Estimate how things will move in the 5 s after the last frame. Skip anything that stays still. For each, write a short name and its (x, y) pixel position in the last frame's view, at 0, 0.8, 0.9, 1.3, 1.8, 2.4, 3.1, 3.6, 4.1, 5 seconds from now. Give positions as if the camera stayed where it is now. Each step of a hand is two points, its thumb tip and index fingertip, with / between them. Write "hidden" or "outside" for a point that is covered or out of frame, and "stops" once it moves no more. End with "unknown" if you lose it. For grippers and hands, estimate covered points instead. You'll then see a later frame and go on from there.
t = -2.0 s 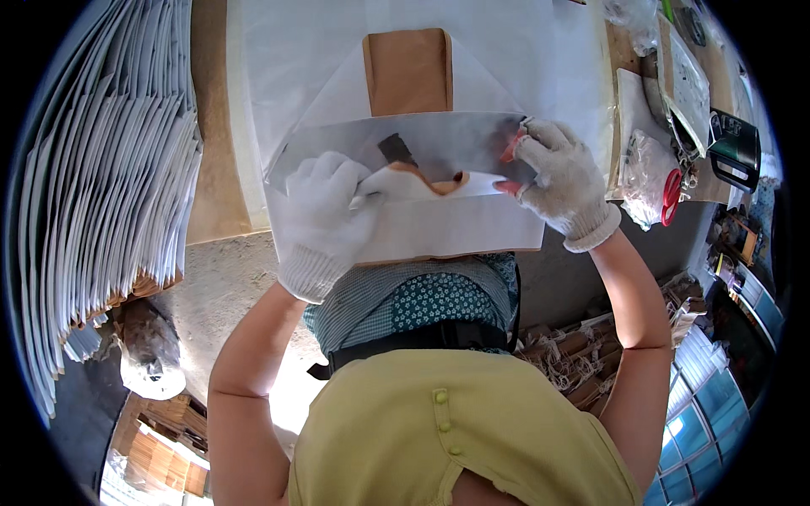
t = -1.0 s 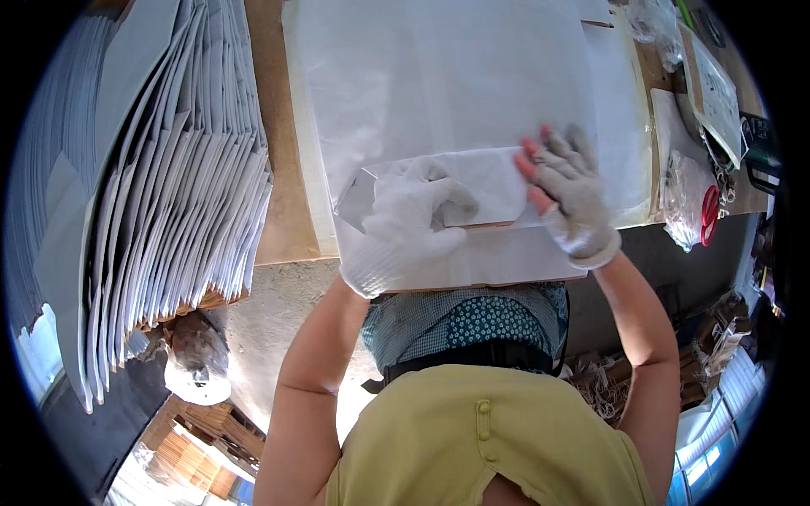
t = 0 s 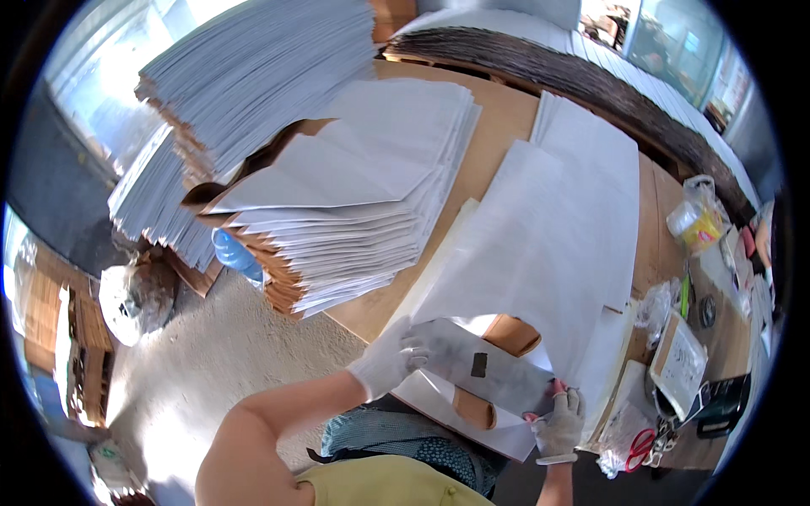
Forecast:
flat metal template plate: (480, 366) (585, 294) (597, 270) (573, 259) stops
white paper sack with brown lining: (519, 266) (508, 256) (456, 166) (354, 126) (388, 141) stops
white paper sack with brown lining: (430, 405) (430, 405) (430, 405) (430, 405) (430, 405) (430, 405) (430, 405) (532, 287) (585, 193) (539, 278)
stack of flat white paper sacks: (592, 158) (592, 158) (592, 158) (592, 158) (592, 158) (592, 158) (592, 158) (592, 158) (591, 182) (543, 286)
left hand: (418, 332)/(423, 331) (462, 239)/(456, 225) (364, 143)/(381, 131) (225, 134)/(232, 141) (317, 274)/(321, 253) (172, 172)/(170, 151) (214, 163)/(217, 148) (397, 349)/(389, 355) (515, 214)/(501, 211) (409, 339)/(404, 317)
right hand: (534, 415)/(564, 383) (607, 369)/(605, 368) (616, 357)/(614, 351) (572, 379)/(591, 357) (536, 466)/(541, 442) (548, 302)/(547, 281) (470, 243)/(470, 230) (532, 435)/(530, 438) (625, 281)/(636, 283) (513, 420)/(537, 395)

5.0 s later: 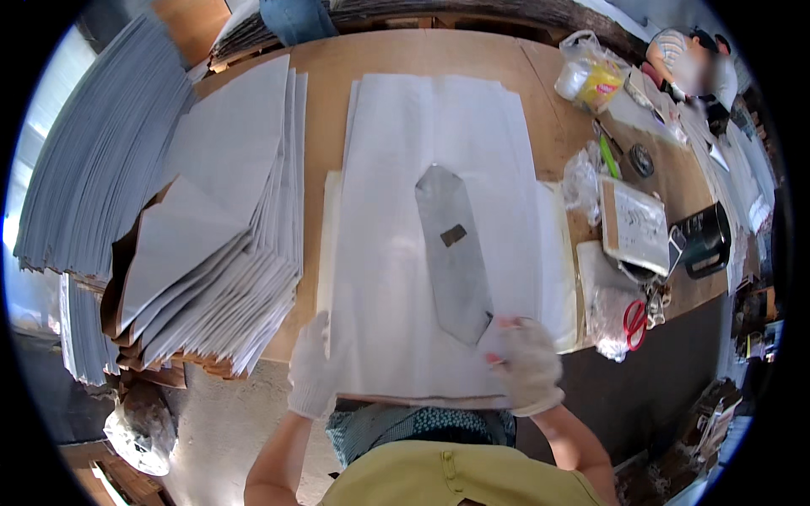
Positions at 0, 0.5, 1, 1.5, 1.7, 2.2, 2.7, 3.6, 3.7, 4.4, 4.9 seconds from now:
white paper sack with brown lining: (430, 221) (424, 243) (431, 245) (426, 225) (430, 223) (428, 227) (437, 217) (456, 255) (460, 245) (463, 251) (448, 242)
stack of flat white paper sacks: (437, 228) (430, 254) (443, 387) stops
left hand: (342, 343)/(328, 324) (348, 343)/(352, 323) (354, 333)/(349, 330) (352, 295)/(343, 310) (351, 290)/(340, 289) (413, 297)/(403, 271) (410, 285)/(406, 260) (458, 348)/(450, 343) (481, 336)/(478, 328) (480, 279)/(467, 290) (472, 276)/(454, 275)
right hand: (486, 362)/(495, 328) (502, 280)/(500, 259) (544, 350)/(530, 339) (541, 276)/(539, 279) (536, 280)/(536, 282) (470, 279)/(482, 251) (517, 283)/(522, 257) (539, 300)/(534, 293) (540, 307)/(535, 301) (498, 345)/(506, 310) (473, 368)/(470, 332)

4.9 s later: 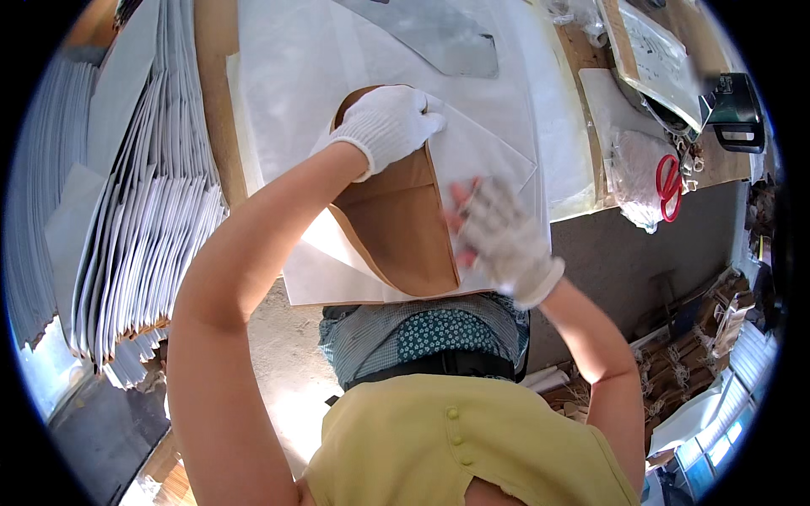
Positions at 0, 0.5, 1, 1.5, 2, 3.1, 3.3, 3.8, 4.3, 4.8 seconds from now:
flat metal template plate: (411, 18) (411, 18) (411, 18) (411, 18) (411, 18) (398, 194) (396, 194) (396, 197) (406, 163) (486, 189)
white paper sack with brown lining: (392, 82) (370, 98) (369, 92) (366, 95) (369, 88) (369, 88) (369, 88) (377, 118) (388, 108) (384, 110)
left hand: (438, 119)/(415, 123) (304, 185)/(308, 155) (290, 180)/(310, 146) (344, 184)/(313, 144) (391, 157)/(358, 108) (317, 240)/(310, 228) (332, 248)/(325, 232) (360, 249)/(360, 244) (359, 178)/(335, 135) (370, 196)/(373, 181)
right hand: (464, 243)/(450, 195) (427, 157)/(423, 99) (340, 215)/(338, 188) (433, 286)/(410, 275) (420, 117)/(417, 80) (532, 166)/(529, 139) (519, 158)/(512, 134) (515, 223)/(502, 185) (491, 179)/(478, 114) (494, 193)/(486, 154)

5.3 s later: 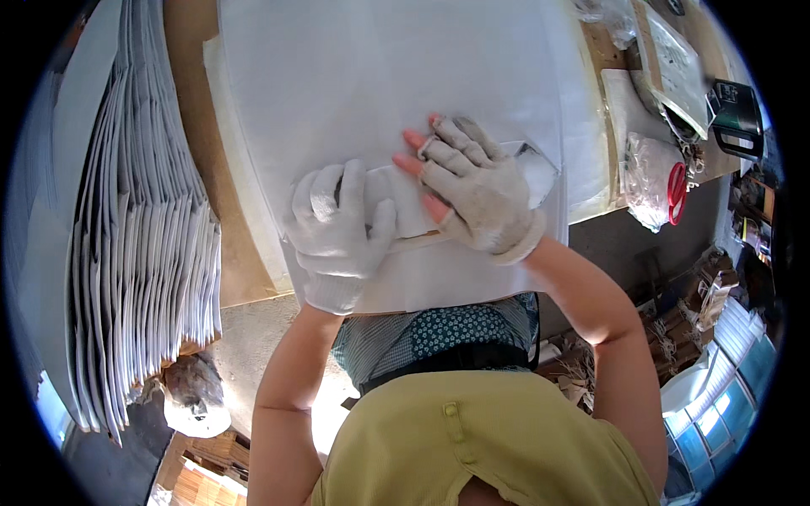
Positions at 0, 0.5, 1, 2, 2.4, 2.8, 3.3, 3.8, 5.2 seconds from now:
flat metal template plate: (534, 171) (534, 171) (450, 130) (403, 37) stops
white paper sack with brown lining: (399, 95) (381, 13) (60, 202) stops
white paper sack with brown lining: (443, 278) (443, 278) (443, 278) (348, 152) (346, 107) (366, 56) (362, 57) (387, 72) (425, 123)
left hand: (378, 201)/(369, 170) (317, 217)/(303, 189) (241, 227)/(233, 189) (189, 382)/(169, 369) (281, 215)/(283, 224) (288, 180)/(289, 200) (375, 170)/(351, 134) (376, 167)/(347, 127) (443, 325)/(428, 311)
right hand: (430, 193)/(411, 155) (515, 161)/(502, 128) (555, 112)/(553, 86) (560, 281)/(560, 258) (650, 151)/(636, 132) (567, 107)/(556, 107) (548, 88)/(557, 99) (493, 120)/(497, 83) (506, 168)/(510, 146)

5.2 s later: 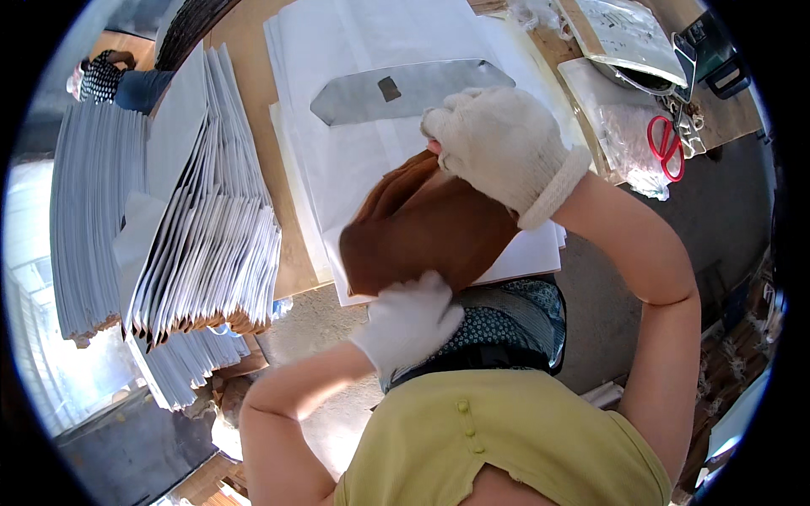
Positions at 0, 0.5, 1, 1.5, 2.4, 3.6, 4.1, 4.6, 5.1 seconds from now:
white paper sack with brown lining: (399, 139) (404, 133) (394, 130) (388, 135) (357, 157) (382, 123) (378, 102) (381, 105) (386, 98)
left hand: (448, 310)/(437, 300) (444, 223)/(437, 200) (418, 213)/(421, 198) (437, 239)/(432, 235) (501, 223)/(487, 191) (327, 251)/(334, 238) (336, 208)/(334, 223) (389, 189)/(366, 166) (370, 174)/(358, 154)
right hand: (445, 150)/(445, 135) (462, 126)/(456, 128) (458, 130)/(450, 129) (450, 163)/(449, 150) (404, 409)/(401, 412) (537, 176)/(519, 160) (532, 114)/(531, 106) (501, 126)/(507, 98) (511, 125)/(508, 94)

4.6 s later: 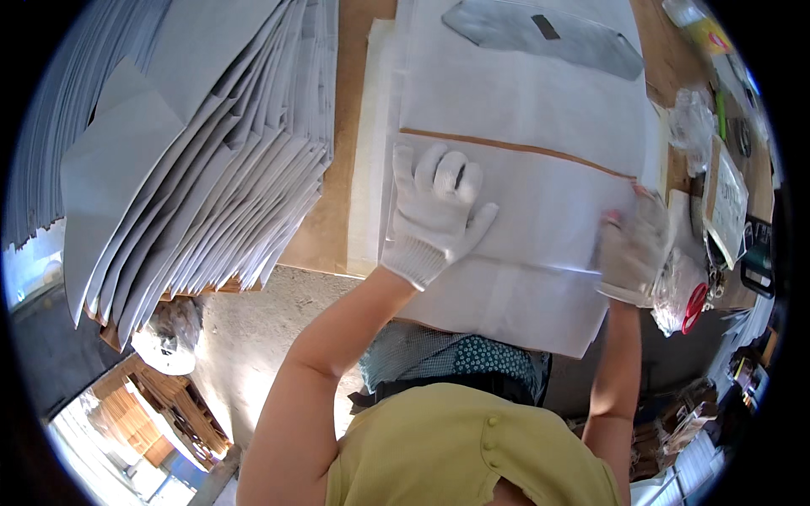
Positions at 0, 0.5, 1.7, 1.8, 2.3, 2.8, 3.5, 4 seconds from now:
white paper sack with brown lining: (519, 108) (539, 112) (561, 143) (557, 135) (564, 157) (540, 146) (534, 156) (510, 143)
left hand: (479, 203)/(474, 169) (473, 179)/(480, 155) (553, 254)/(550, 234) (548, 251)/(548, 228) (573, 218)/(550, 209) (556, 192)/(534, 178) (467, 236)/(450, 173) (366, 143)/(413, 148)
right hand: (608, 209)/(628, 191) (614, 213)/(633, 189) (622, 263)/(620, 257) (621, 272)/(621, 263) (566, 291)/(587, 256) (513, 331)/(512, 301) (528, 227)/(544, 184) (435, 250)/(431, 221)

